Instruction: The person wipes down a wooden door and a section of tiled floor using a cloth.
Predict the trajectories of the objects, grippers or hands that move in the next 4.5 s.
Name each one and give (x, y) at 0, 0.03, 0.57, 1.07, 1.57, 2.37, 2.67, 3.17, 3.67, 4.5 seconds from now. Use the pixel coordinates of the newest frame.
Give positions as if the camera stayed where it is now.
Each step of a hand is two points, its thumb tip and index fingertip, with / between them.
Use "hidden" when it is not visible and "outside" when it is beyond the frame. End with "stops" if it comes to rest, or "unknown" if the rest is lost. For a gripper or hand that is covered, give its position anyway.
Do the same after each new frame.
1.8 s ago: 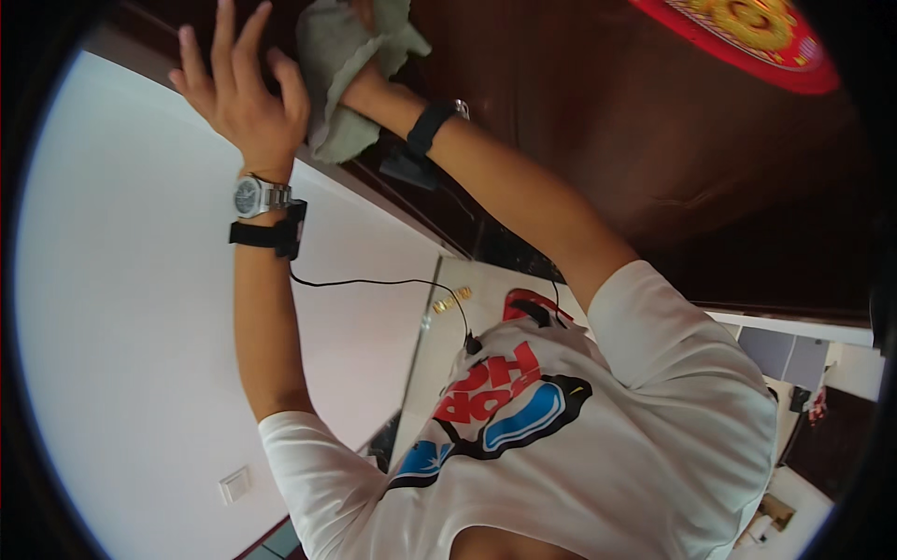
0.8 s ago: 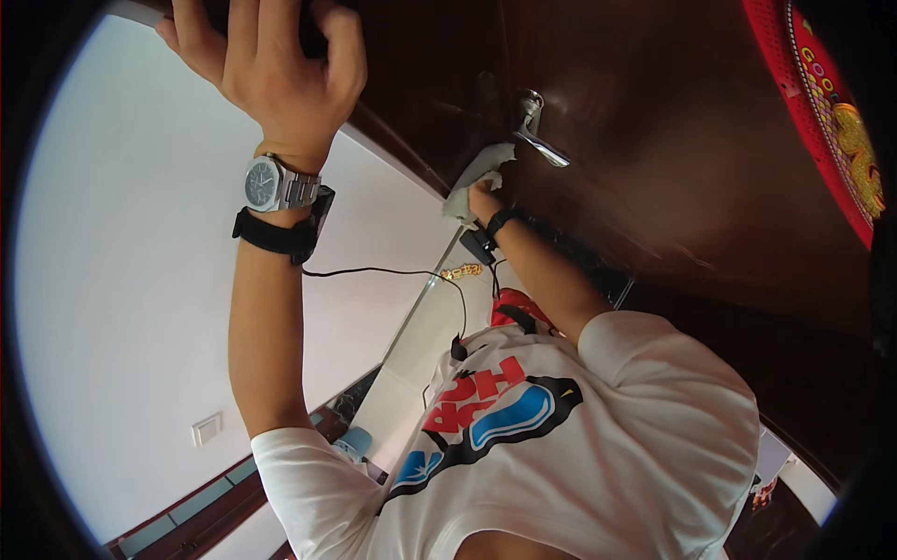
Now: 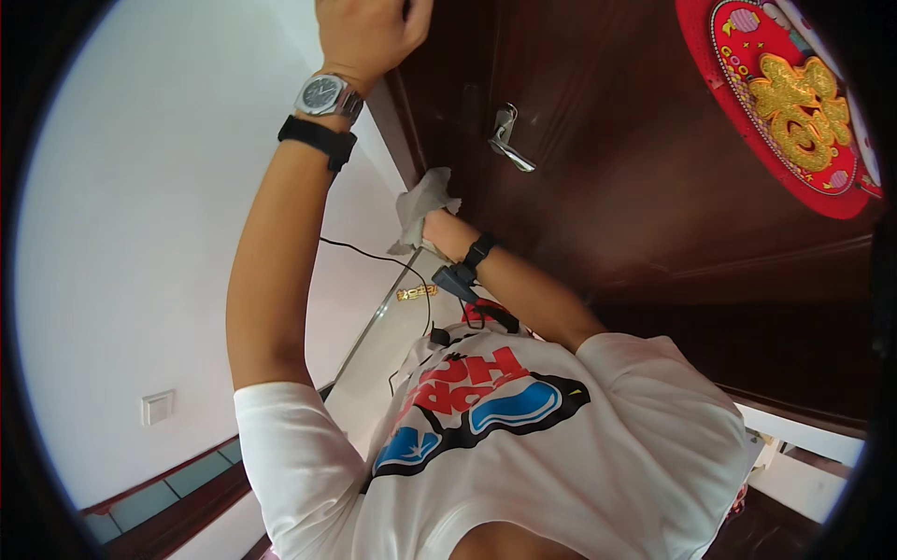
gray cleaning cloth: (422, 207) (423, 202) (443, 200) (505, 113) (468, 174) (441, 231) (458, 199) (470, 207) (465, 208) (461, 237)
right hand: (400, 207)/(400, 198) (396, 199)/(397, 189) (423, 180)/(420, 171) (467, 124)/(478, 105) (456, 176)/(471, 156) (429, 215)/(413, 214) (452, 170)/(423, 173) (443, 168)/(418, 173) (453, 161)/(414, 178) (450, 239)/(445, 227)

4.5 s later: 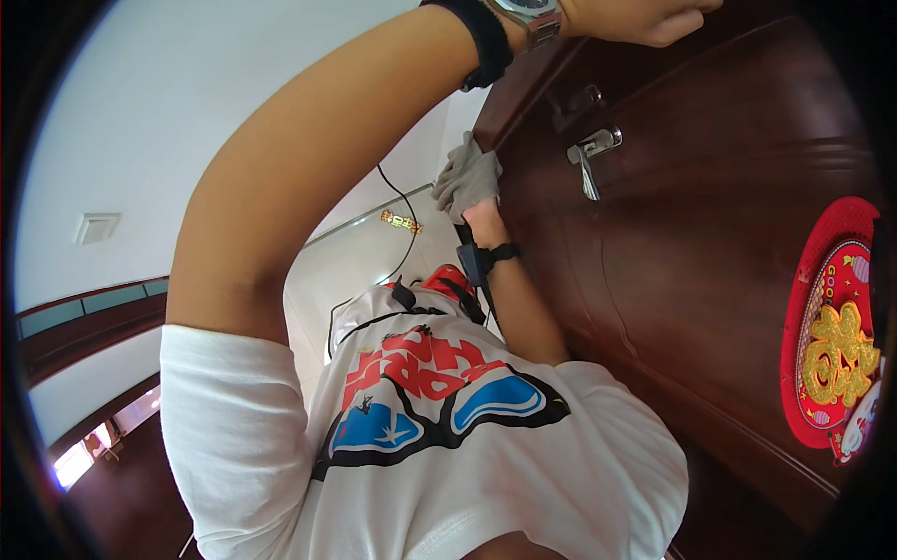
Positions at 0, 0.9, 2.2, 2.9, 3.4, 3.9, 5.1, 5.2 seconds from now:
gray cleaning cloth: (467, 176) (547, 130) (591, 120) (555, 131) (594, 99) (725, 12) (808, 96) (816, 108)
left hand: (703, 4)/outside (718, 44)/(725, 32) (730, 44)/(737, 33) (713, 41)/(719, 30) (679, 28)/(684, 20) (656, 9)/(692, 4) (539, 270)/(541, 269) (536, 268)/(537, 267)
right hand: (456, 171)/(459, 159) (560, 101)/(544, 102) (576, 123)/(614, 106) (551, 128)/(590, 117) (606, 93)/(635, 84) unknown

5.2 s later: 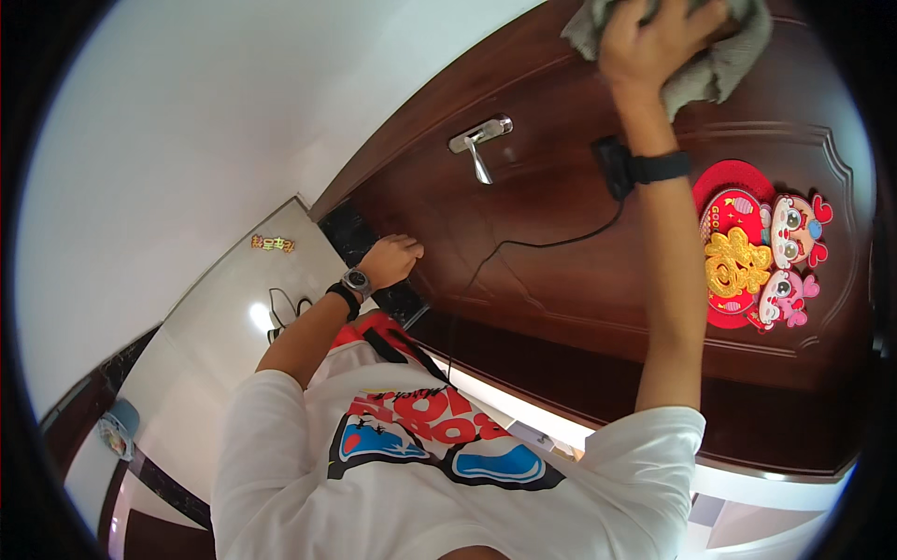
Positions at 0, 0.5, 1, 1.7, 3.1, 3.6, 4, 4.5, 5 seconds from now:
gray cleaning cloth: (687, 45) (438, 91) (493, 183) hidden hidden hidden hidden hidden hidden
left hand: (413, 257)/(414, 255) (329, 235)/(332, 231) (178, 437)/(180, 425) unknown
right hand: outside (417, 77)/(411, 83) (484, 149)/(486, 147) unknown

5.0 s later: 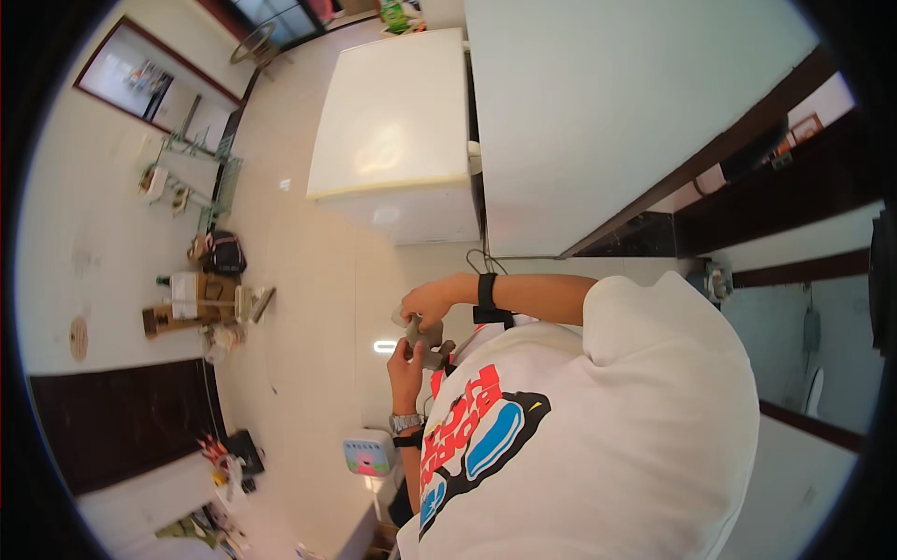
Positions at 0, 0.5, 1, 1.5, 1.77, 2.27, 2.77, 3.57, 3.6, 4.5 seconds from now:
gray cleaning cloth: (422, 333) (379, 222) (311, 191) (335, 68) (351, 68) (323, 59) (316, 57) (307, 36) (308, 36) (326, 22)
left hand: (424, 337)/(421, 337) (363, 234)/(363, 231) (300, 183)/(303, 181) (316, 76)/(320, 74) (325, 76)/(328, 77) (315, 61)/(321, 58) (317, 56)/(325, 52) (303, 35)/(304, 36) (303, 35)/(304, 36) (315, 23)/(317, 23)
right hand: (427, 328)/(415, 318) (386, 217)/(388, 207) (321, 189)/(327, 183) (347, 70)/(347, 66) (359, 70)/(363, 69) (323, 65)/(331, 57) (322, 55)/(324, 51) (311, 31)/(316, 32) (310, 33)/(316, 34) (336, 22)/(339, 19)

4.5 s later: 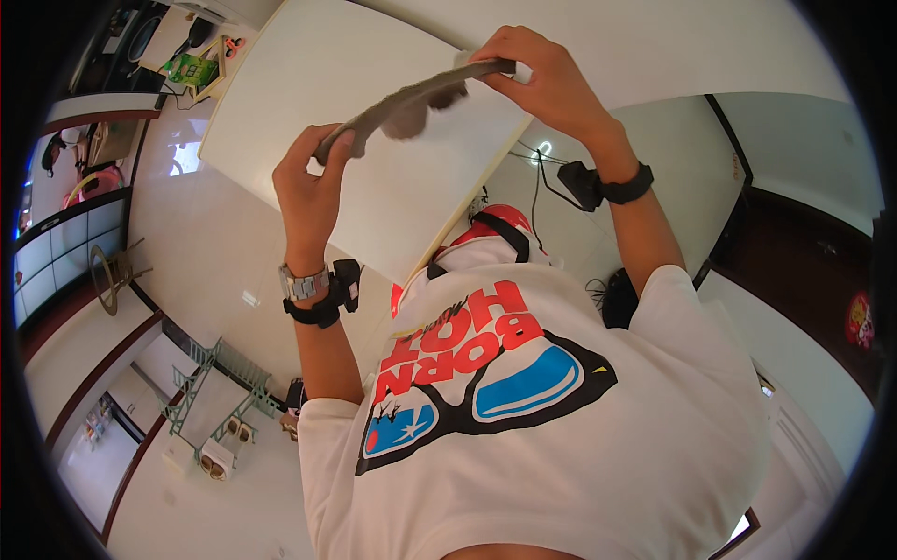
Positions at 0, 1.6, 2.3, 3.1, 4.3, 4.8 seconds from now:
gray cleaning cloth: (408, 106) (410, 156) (247, 158) (251, 202) (398, 228) (271, 122)
left hand: (351, 140)/(344, 136) (348, 159)/(346, 148) (284, 207)/(268, 197) (333, 345)/(317, 338) (400, 309)/(372, 307) (324, 256)/(304, 249)
right hand: (484, 81)/(478, 68) (405, 190)/(381, 174) (249, 156)/(233, 143) (241, 222)/(227, 203) (394, 254)/(365, 233) (245, 146)/(233, 125)

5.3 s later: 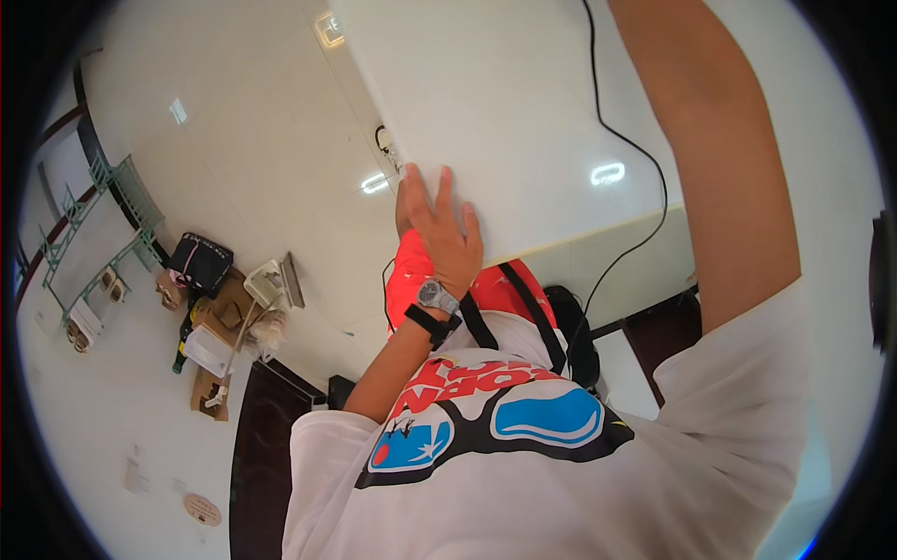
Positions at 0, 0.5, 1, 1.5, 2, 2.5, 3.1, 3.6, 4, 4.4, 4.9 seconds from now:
gray cleaning cloth: (661, 93) (718, 266) (784, 240) (711, 211) (554, 293) (382, 276) outside hidden hidden hidden (833, 88)
left hand: (463, 201)/(443, 164) (633, 325)/(627, 298) (647, 318)/(639, 290) (518, 314)/(509, 283) (446, 318)/(412, 285) (295, 272)/(286, 234) (138, 98)/(114, 69) unknown

